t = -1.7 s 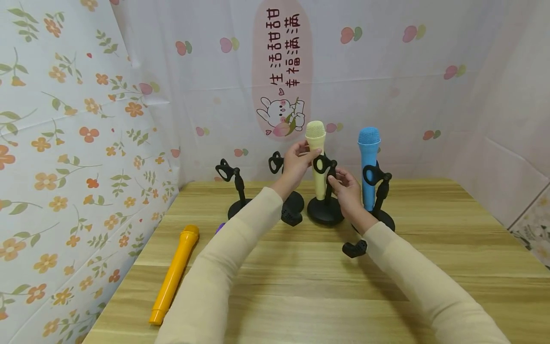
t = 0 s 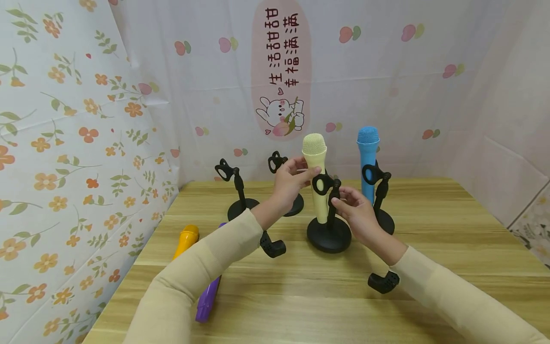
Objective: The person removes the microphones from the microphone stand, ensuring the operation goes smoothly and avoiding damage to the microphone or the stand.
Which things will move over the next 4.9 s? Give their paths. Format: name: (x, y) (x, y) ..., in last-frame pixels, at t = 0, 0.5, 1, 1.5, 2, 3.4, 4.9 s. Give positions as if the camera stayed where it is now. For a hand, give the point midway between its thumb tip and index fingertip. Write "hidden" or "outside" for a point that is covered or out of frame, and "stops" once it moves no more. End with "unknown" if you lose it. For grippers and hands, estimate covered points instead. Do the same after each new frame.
pale yellow toy microphone: (318, 177) (320, 185) (321, 189) (322, 193) stops
black microphone stand: (332, 215) (333, 222) (333, 226) stops
left hand: (320, 163) (323, 172) (323, 177) (324, 181) stops
right hand: (337, 193) (340, 203) (340, 208) (341, 211) stops

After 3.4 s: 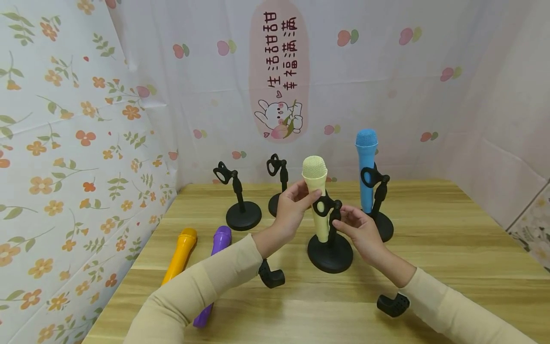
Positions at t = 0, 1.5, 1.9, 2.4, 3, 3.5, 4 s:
pale yellow toy microphone: (319, 198) (318, 197) (318, 192) (318, 189) (316, 185) (314, 181) (312, 177)
left hand: (322, 186) (322, 184) (321, 181) (319, 177) (318, 173) (316, 169) (314, 164)

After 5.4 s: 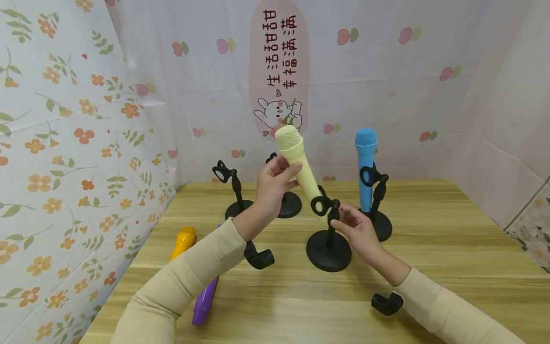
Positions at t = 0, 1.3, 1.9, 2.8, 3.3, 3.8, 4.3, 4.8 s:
pale yellow toy microphone: (304, 172) (295, 169) (291, 168) (288, 166) (286, 167) (281, 167) (276, 165) (265, 165)
left hand: (302, 159) (290, 157) (286, 157) (282, 155) (279, 154) (272, 153) (266, 152) (253, 151)

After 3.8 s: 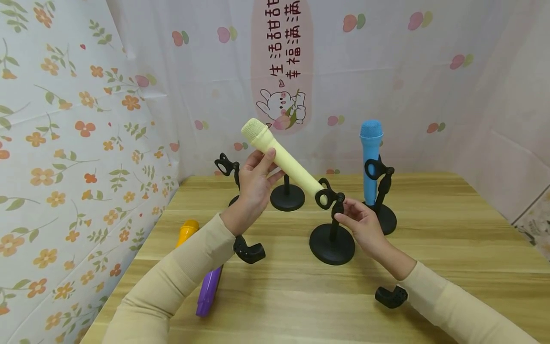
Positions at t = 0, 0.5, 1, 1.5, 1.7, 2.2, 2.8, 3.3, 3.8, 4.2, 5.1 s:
pale yellow toy microphone: (284, 161) (280, 159) (268, 158) (266, 165) (268, 171) (269, 186) (269, 201) (267, 210) (268, 219) (266, 227) (264, 245)
black microphone stand: (334, 226) (335, 226) (334, 225) (334, 225) (334, 225) (334, 225) (334, 224) (334, 225) (335, 224) (335, 217) (330, 195)
left hand: (275, 147) (269, 146) (256, 144) (258, 151) (260, 155) (266, 166) (266, 180) (266, 189) (268, 196) (269, 204) (268, 220)
right hand: (341, 210) (340, 209) (340, 209) (341, 208) (341, 208) (341, 208) (341, 209) (341, 208) (342, 208) (343, 201) (335, 175)

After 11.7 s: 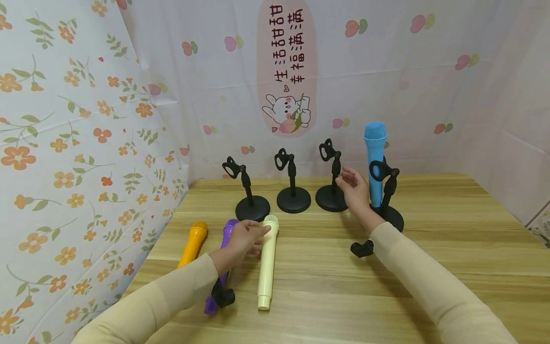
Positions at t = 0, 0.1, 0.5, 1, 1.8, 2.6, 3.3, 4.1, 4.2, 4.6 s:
left hand: (267, 227) (268, 225) (271, 218) (281, 206) (307, 191) (334, 180) (355, 170) (371, 156) (373, 155) (379, 149)
right hand: (344, 173) (344, 174) (343, 181) (344, 187) (365, 193) (394, 191) (402, 185) (398, 181) stops

